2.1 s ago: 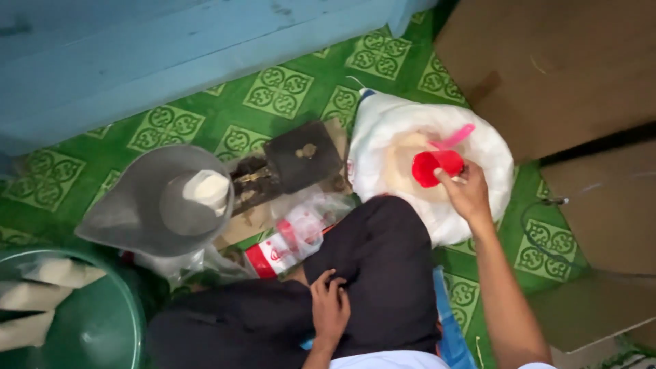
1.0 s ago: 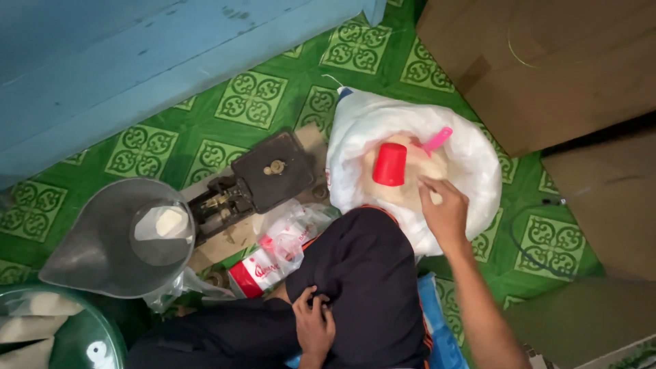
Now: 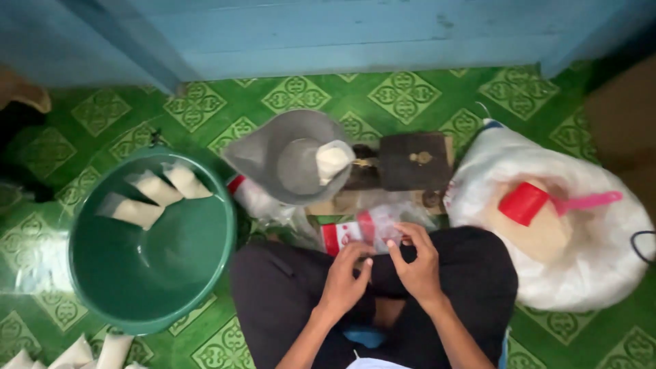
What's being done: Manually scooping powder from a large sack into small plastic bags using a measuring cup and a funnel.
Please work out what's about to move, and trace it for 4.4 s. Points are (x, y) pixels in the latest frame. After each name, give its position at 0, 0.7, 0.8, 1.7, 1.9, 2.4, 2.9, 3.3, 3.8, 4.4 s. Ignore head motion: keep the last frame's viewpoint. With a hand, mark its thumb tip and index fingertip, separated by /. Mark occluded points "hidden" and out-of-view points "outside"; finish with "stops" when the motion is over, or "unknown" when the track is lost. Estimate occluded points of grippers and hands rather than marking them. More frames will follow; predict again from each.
red plastic measuring cup: (524, 203) (524, 203) (524, 203) (524, 203) (524, 203) (524, 203) (524, 203) (520, 204) (520, 208) (553, 233)
left hand: (368, 266)/(373, 253) (324, 180)/(309, 155) (325, 179)/(311, 155) (329, 178)/(311, 148) (329, 178)/(311, 146) (323, 186)/(303, 151) (397, 257)/(389, 230) (405, 292)/(411, 265) stops
right hand: (392, 246)/(395, 226) (346, 150)/(347, 135) (339, 149)/(338, 135) (344, 148)/(351, 127) (334, 150)/(331, 128) (325, 138)/(333, 133) (385, 180)/(387, 156) (517, 223)/(536, 200) (528, 225)/(546, 193) (547, 232)/(587, 239)

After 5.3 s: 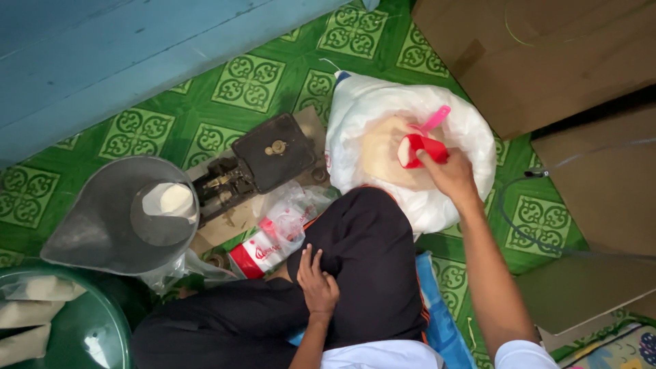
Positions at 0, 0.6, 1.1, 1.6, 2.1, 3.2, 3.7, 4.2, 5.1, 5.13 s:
red plastic measuring cup: (421, 152) (417, 151) (362, 157) (265, 148) (173, 155) (139, 161) (135, 165) (133, 164) (145, 159) (146, 159)
left hand: (327, 276)/(319, 251) (285, 276)/(268, 277) (290, 271)/(277, 271) (308, 288)/(272, 267) (308, 278)/(280, 256) stops
right hand: (423, 157)/(439, 161) (434, 151)/(431, 157) (376, 151)/(380, 154) (262, 145)/(290, 135) (162, 172)/(196, 130) (146, 186)/(140, 137) (142, 190)/(136, 141) (141, 190)/(134, 141) (148, 183)/(151, 132) (147, 182)/(152, 132)

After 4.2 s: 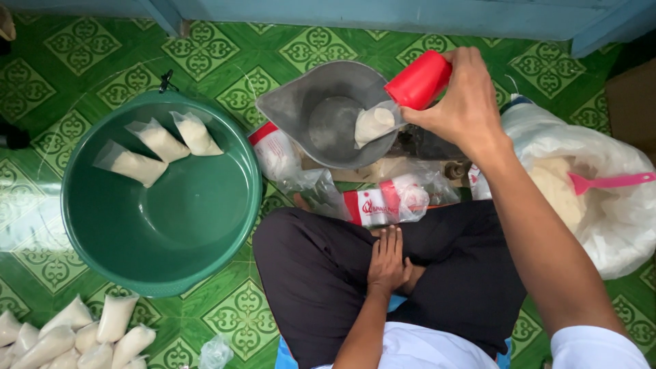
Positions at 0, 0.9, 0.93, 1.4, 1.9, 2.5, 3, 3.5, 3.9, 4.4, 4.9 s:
red plastic measuring cup: (418, 81) (425, 83) (425, 83) (411, 82) (408, 83) (419, 82) (412, 84) (410, 84) (409, 85) (455, 100) (591, 188)
right hand: (406, 106)/(444, 61) (414, 104)/(455, 63) (415, 103)/(455, 63) (406, 113)/(435, 60) (404, 114)/(431, 61) (414, 109)/(449, 62) (409, 114)/(438, 61) (406, 116)/(432, 61) (403, 116)/(433, 63) (455, 108)/(478, 91) (602, 196)/(620, 190)

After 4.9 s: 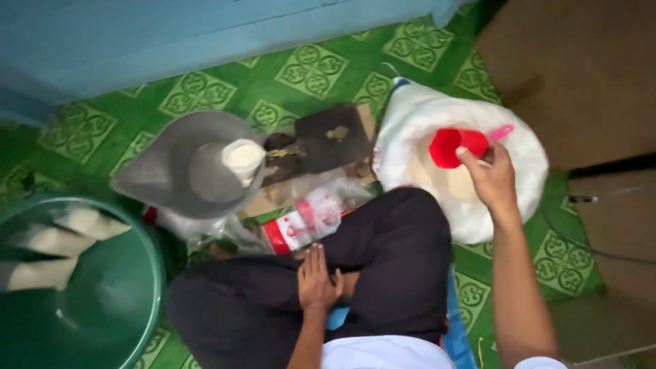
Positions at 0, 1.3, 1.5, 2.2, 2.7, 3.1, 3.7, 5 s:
red plastic measuring cup: (456, 147) (470, 154) (478, 170) (455, 164) stops
small clear bag of powder: (243, 159) (243, 159) (243, 159) (243, 159) (243, 159) (243, 159) (226, 154) (230, 152)
left hand: (336, 271)/(318, 246) (334, 276)/(319, 248) (335, 276)/(319, 248) (334, 275)/(319, 248) (331, 269)/(323, 249) (258, 226)/(247, 208) (210, 161)/(202, 149) (218, 160)/(196, 134)
right hand: (459, 153)/(475, 141) (469, 176)/(490, 140) (465, 177)/(500, 157) (483, 181)/(490, 179) (419, 196)/(431, 179) (288, 171)/(295, 171) (232, 146)/(249, 154) (235, 131)/(233, 125)

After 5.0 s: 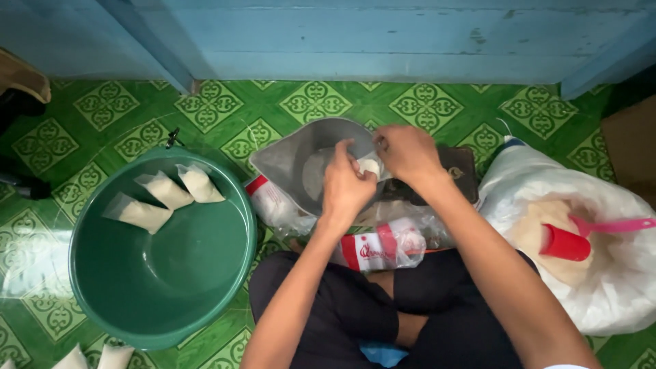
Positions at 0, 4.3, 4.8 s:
red plastic measuring cup: (565, 244) (407, 148) (402, 137)
right hand: (381, 151)/(378, 145) (400, 169)/(431, 133) (391, 165)/(420, 122)

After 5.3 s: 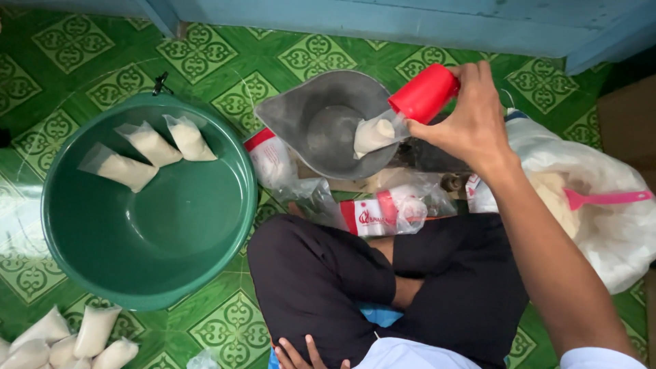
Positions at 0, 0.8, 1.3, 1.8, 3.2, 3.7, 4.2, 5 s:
red plastic measuring cup: (423, 95) (425, 92) (425, 92) (430, 93) (421, 94) (432, 94) (419, 99) (439, 105)
right hand: (414, 120)/(452, 74) (415, 117)/(454, 72) (413, 116)/(454, 73) (439, 104)/(457, 74) (409, 120)/(446, 72) (432, 112)/(465, 75) (407, 125)/(446, 75) (452, 108)/(461, 98)

